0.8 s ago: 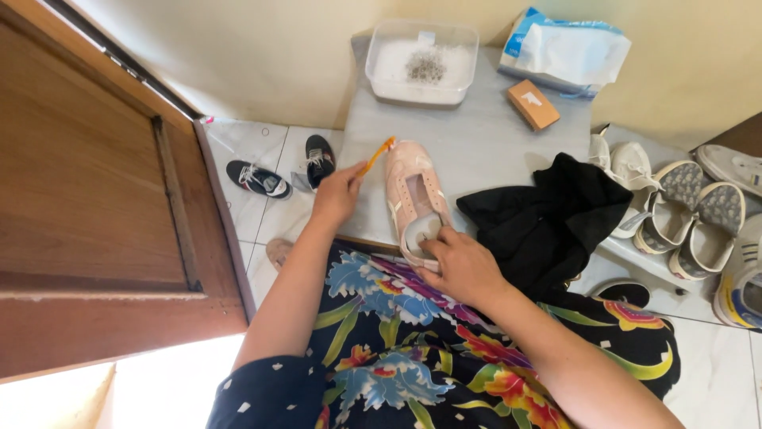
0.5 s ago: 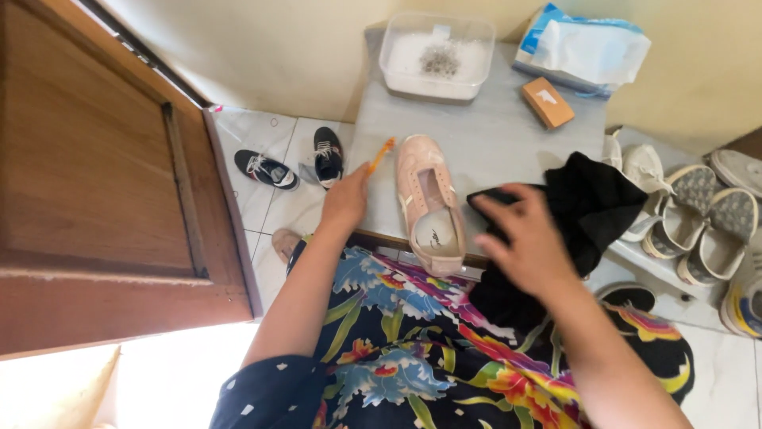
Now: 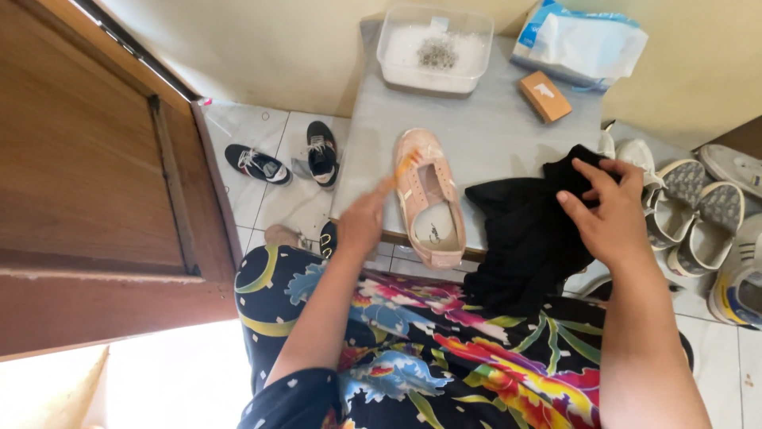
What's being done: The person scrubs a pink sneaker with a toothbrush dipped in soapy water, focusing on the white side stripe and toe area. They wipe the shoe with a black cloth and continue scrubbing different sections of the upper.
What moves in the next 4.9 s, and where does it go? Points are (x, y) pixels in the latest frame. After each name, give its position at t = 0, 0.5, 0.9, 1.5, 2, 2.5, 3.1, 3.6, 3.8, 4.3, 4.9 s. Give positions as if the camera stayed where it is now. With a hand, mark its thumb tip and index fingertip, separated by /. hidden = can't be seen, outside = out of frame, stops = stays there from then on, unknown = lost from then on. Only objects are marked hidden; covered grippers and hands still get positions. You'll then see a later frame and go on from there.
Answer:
orange toothbrush: (399, 172) (411, 170) (394, 153) (413, 145) (393, 144) (392, 157) (381, 159) (401, 172) (379, 163) (413, 179) (410, 167)
pink sneaker: (429, 198) (429, 198) (429, 198) (429, 198) (429, 198) (429, 198) (429, 198) (429, 198) (429, 198) (429, 198) (452, 195)
left hand: (379, 204)/(390, 179) (389, 200)/(397, 176) (378, 179)/(384, 158) (391, 169)/(401, 150) (375, 165)/(383, 149) (379, 176)/(387, 160) (366, 187)/(372, 168) (385, 202)/(392, 181) (368, 190)/(370, 171) (397, 206)/(401, 184) (391, 197)/(395, 176)
right hand: (565, 195)/(577, 163) (561, 192)/(567, 164) (557, 204)/(560, 178) (557, 208)/(558, 184) (555, 208)/(557, 183) (554, 207)/(555, 182) (550, 209)/(551, 183) (549, 208)/(550, 183) (549, 208)/(550, 182) (543, 205)/(548, 178) (489, 221)/(492, 201)

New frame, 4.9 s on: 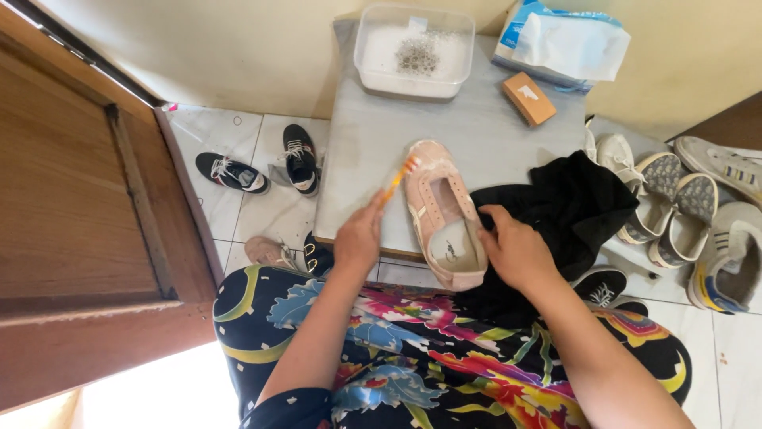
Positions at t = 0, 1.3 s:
orange toothbrush: (396, 181) (378, 137)
left hand: (379, 213)/(382, 191) (364, 177)/(365, 156)
right hand: (480, 234)/(482, 212) (495, 216)/(488, 207)

